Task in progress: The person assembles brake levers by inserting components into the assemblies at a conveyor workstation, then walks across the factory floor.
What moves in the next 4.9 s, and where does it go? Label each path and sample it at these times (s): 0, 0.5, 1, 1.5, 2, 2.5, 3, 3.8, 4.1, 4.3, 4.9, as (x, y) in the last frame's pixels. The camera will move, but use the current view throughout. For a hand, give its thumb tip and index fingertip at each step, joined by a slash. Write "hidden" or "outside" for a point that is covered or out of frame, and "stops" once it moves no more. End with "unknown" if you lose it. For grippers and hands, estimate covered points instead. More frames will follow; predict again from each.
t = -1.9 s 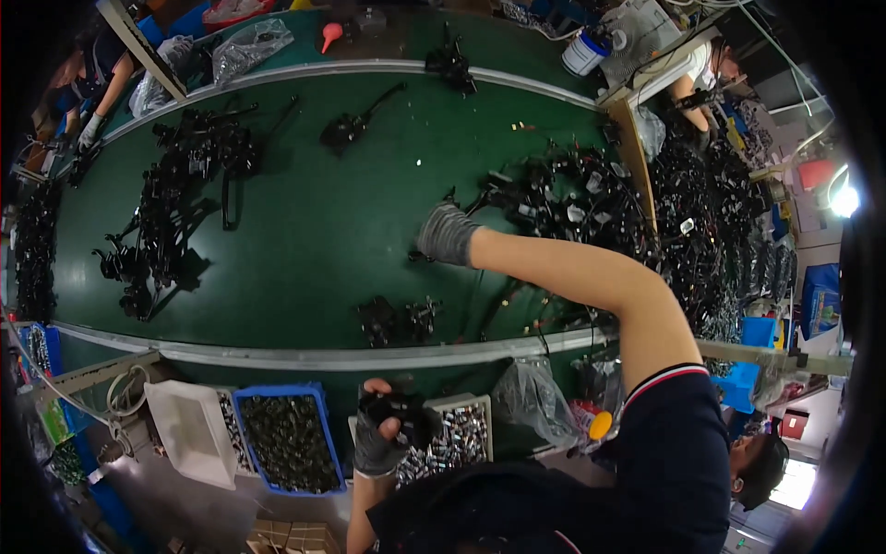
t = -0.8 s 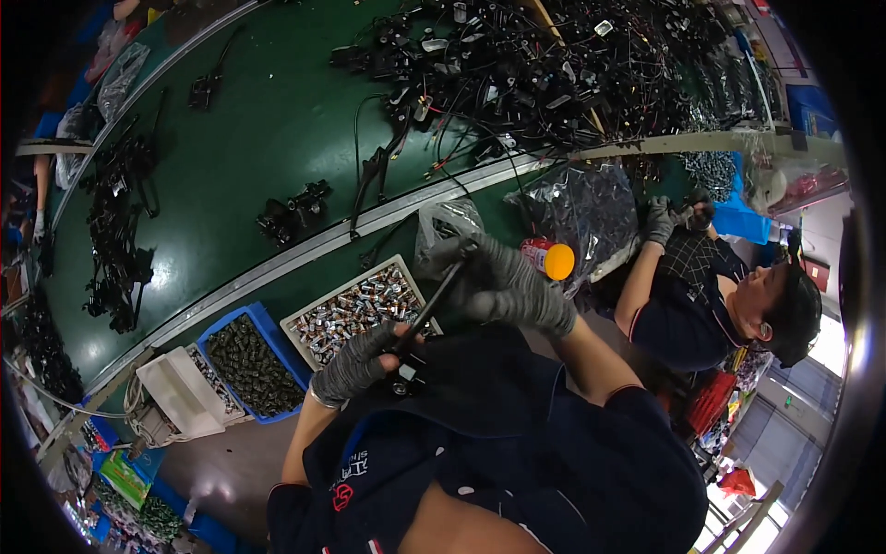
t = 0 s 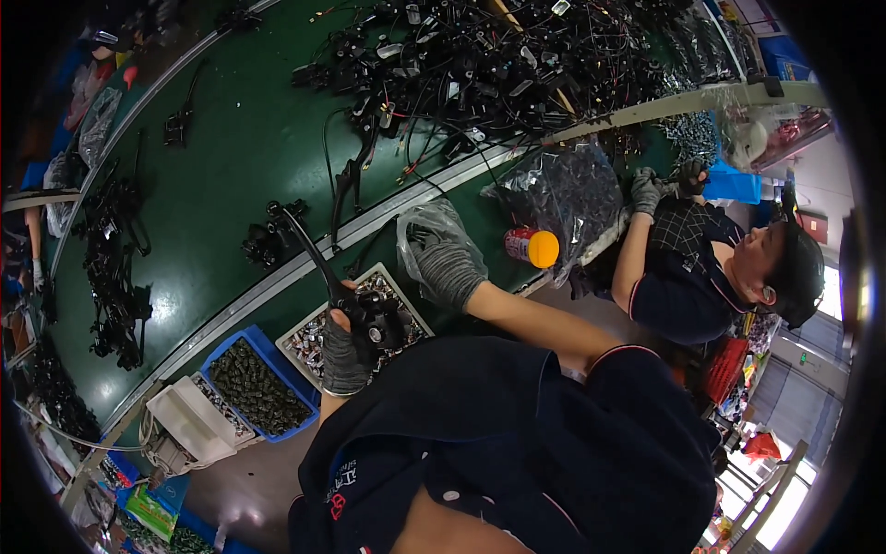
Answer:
black brake master cylinder housing: (377, 319) (360, 325) (360, 325) (343, 334) (370, 342) (323, 340) (304, 325) (197, 150) (156, 135) stops
black brake lever blade: (307, 247) (317, 240) (315, 243) (303, 250) (335, 273) (370, 297) (345, 284) (219, 108) (193, 93) stops
black brake master cylinder housing: (289, 219) (289, 219) (289, 219) (289, 219) (289, 219) (289, 219) (289, 219) (289, 219) (298, 224) (305, 248) (363, 311)
black brake lever blade: (341, 197) (341, 197) (341, 197) (341, 197) (341, 197) (341, 197) (341, 197) (340, 234) (327, 245) (343, 216) (375, 259)
left hand: (329, 312)/(357, 288) (336, 293)/(369, 268) (343, 294)/(371, 275) (334, 302)/(368, 277) (380, 307)/(388, 294) (333, 308)/(370, 297) (326, 295)/(359, 280) (215, 179)/(213, 162) (320, 225)/(298, 210) (317, 243)/(323, 228) (382, 330)/(384, 285)
right hand: (426, 276)/(417, 248) (397, 272)/(398, 252) (397, 283)/(392, 271) (374, 292)/(370, 286) (373, 323)/(356, 282) (383, 331)/(395, 289) (366, 322)/(379, 284) (347, 227)/(341, 224) (346, 232)/(337, 227) (355, 204)/(356, 200) (400, 194)/(393, 209)

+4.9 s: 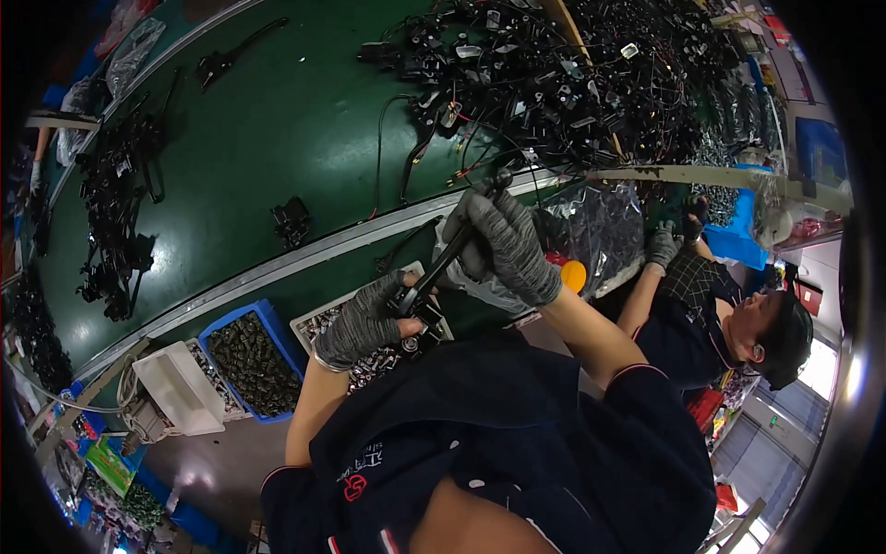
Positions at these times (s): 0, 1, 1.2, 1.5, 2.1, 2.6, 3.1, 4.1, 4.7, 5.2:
black brake master cylinder housing: (418, 310) (414, 300) (422, 308) (421, 313) (424, 327) (408, 333) (379, 301) (196, 117) stops
black brake lever blade: (444, 260) (367, 216) (375, 222) (374, 222) (388, 224) (432, 294) (406, 261) (224, 71) stops
black brake master cylinder housing: (291, 222) (291, 222) (291, 222) (291, 222) (291, 222) (291, 222) (291, 222) (292, 219) (394, 354) (384, 330)
black brake lever blade: hidden hidden hidden hidden hidden hidden hidden (390, 191) (386, 286) (408, 292)
left hand: (425, 330)/(428, 284) (368, 279)/(401, 265) (380, 287)/(406, 268) (380, 290)/(407, 270) (394, 294)/(416, 276) (409, 307)/(413, 280) (350, 274)/(398, 271) (308, 207)/(294, 199) (326, 309)/(379, 271) (366, 333)/(401, 284)
right hand: (480, 200)/(465, 212) (464, 255)/(460, 234) (456, 270)/(455, 234) (462, 264)/(463, 239) (425, 316)/(426, 302) (437, 312)/(442, 273) (392, 279)/(420, 262) (400, 212)/(391, 200) (400, 332)/(378, 306) (418, 330)/(401, 279)

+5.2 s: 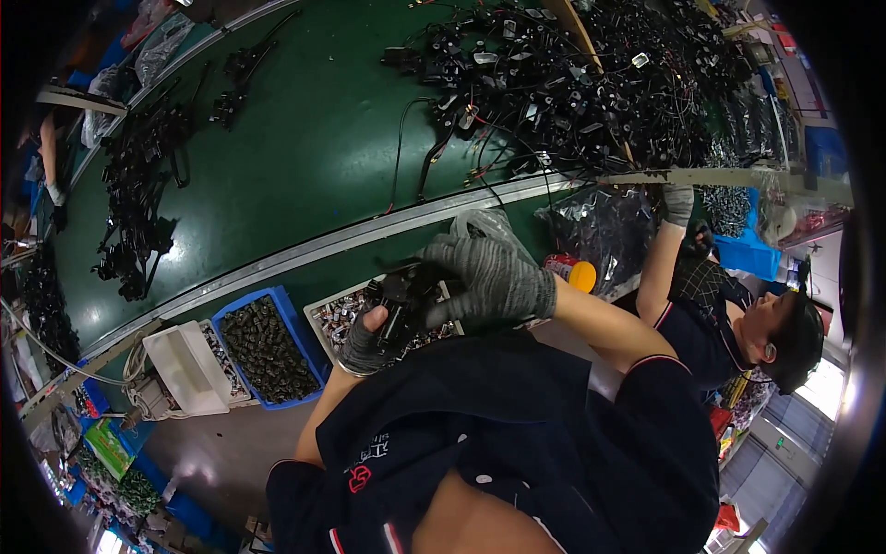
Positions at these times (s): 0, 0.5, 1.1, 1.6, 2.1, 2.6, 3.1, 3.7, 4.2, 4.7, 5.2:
black brake master cylinder housing: (397, 312) (428, 312) (438, 335) (426, 297) (435, 293) (446, 314) (421, 281) (397, 283) (383, 261) (366, 226) (298, 129)
black brake lever blade: (422, 274) (438, 274) (441, 275) (379, 195) (403, 199) (444, 211) (449, 255) (429, 248) (419, 234) (401, 197) (327, 83)
left hand: (380, 313)/(416, 273) (439, 336)/(435, 291) (413, 309)/(431, 293) (374, 271)/(401, 253) (403, 264)/(422, 249) (438, 287)/(445, 268) (415, 274)/(416, 256) (385, 249)/(427, 258) (371, 235)/(405, 246) (351, 204)/(379, 209) (282, 121)/(289, 121)
right hand: (430, 311)/(417, 263) (460, 303)/(450, 274) (458, 269)/(441, 249) (473, 256)/(475, 242) (450, 274)/(450, 260) (455, 307)/(446, 292) (453, 290)/(464, 254) (423, 278)/(446, 254) (407, 257)/(426, 241) (391, 219)/(416, 199) (387, 133)/(392, 95)

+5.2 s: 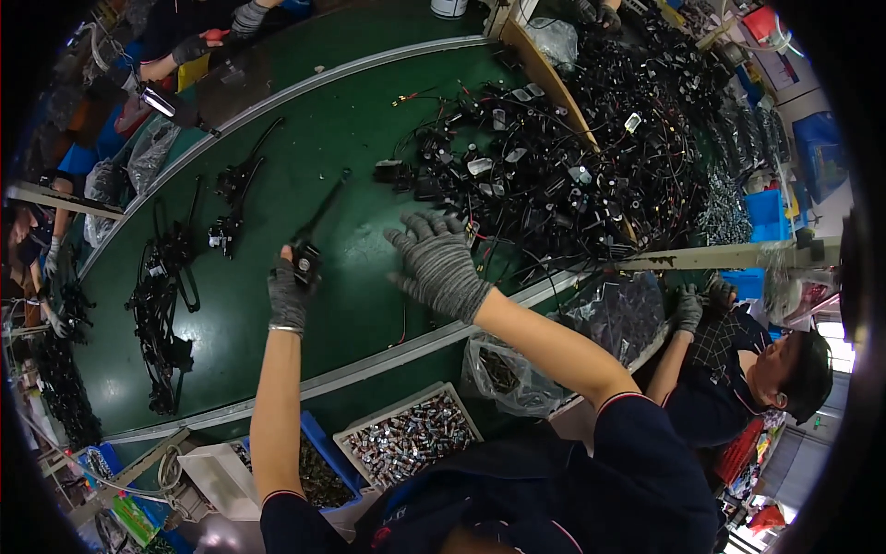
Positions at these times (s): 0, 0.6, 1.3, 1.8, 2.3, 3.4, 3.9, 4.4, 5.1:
black brake master cylinder housing: (305, 260) (324, 145) (324, 145) hidden hidden hidden hidden hidden hidden
black brake lever blade: (327, 204) (330, 109) hidden hidden hidden hidden hidden hidden hidden
clear plastic bag of small parts: (508, 374) (508, 374) (508, 374) (495, 359) (427, 127) (405, 38) stops
pile of black brake lever assemblies: (161, 305) (161, 305) (160, 303) (153, 316) (153, 316) (138, 298) (90, 301) stops
left hand: (286, 247)/(294, 243) (228, 256)/(210, 243) (192, 237)/(188, 215) (242, 261)/(226, 239) (272, 264)/(249, 250) (159, 271)/(136, 303) (165, 309)/(148, 303) (393, 448)/(393, 421) (517, 485)/(532, 465)
right hand: (395, 267)/(394, 225) (520, 202)/(517, 190) (513, 416)/(532, 362) (521, 388)/(528, 365) (478, 91)/(476, 86) (442, 233)/(437, 231) (487, 343)/(479, 332) (511, 466)/(506, 451) (525, 529)/(528, 526)

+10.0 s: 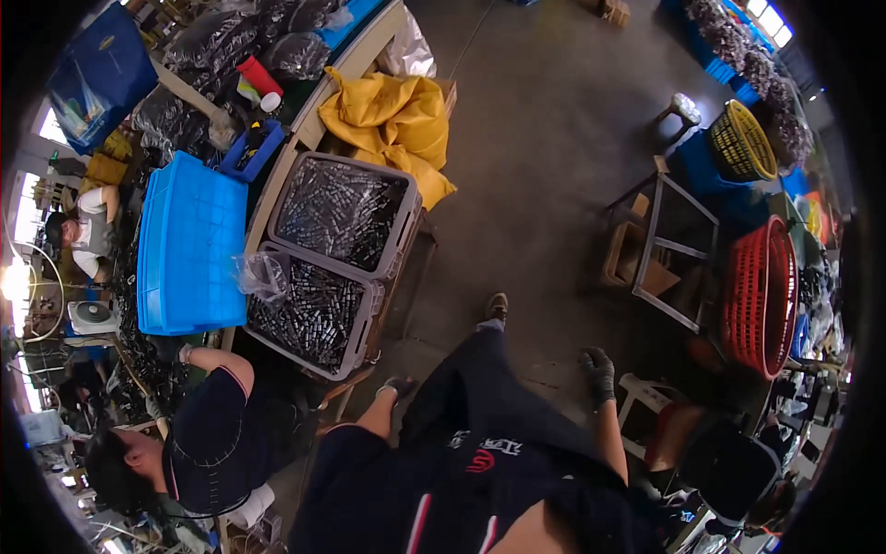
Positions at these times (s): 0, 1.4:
left hand: (410, 379)/(403, 376) (496, 36)/(490, 40)
right hand: (578, 357)/(577, 354) (589, 85)/(588, 84)

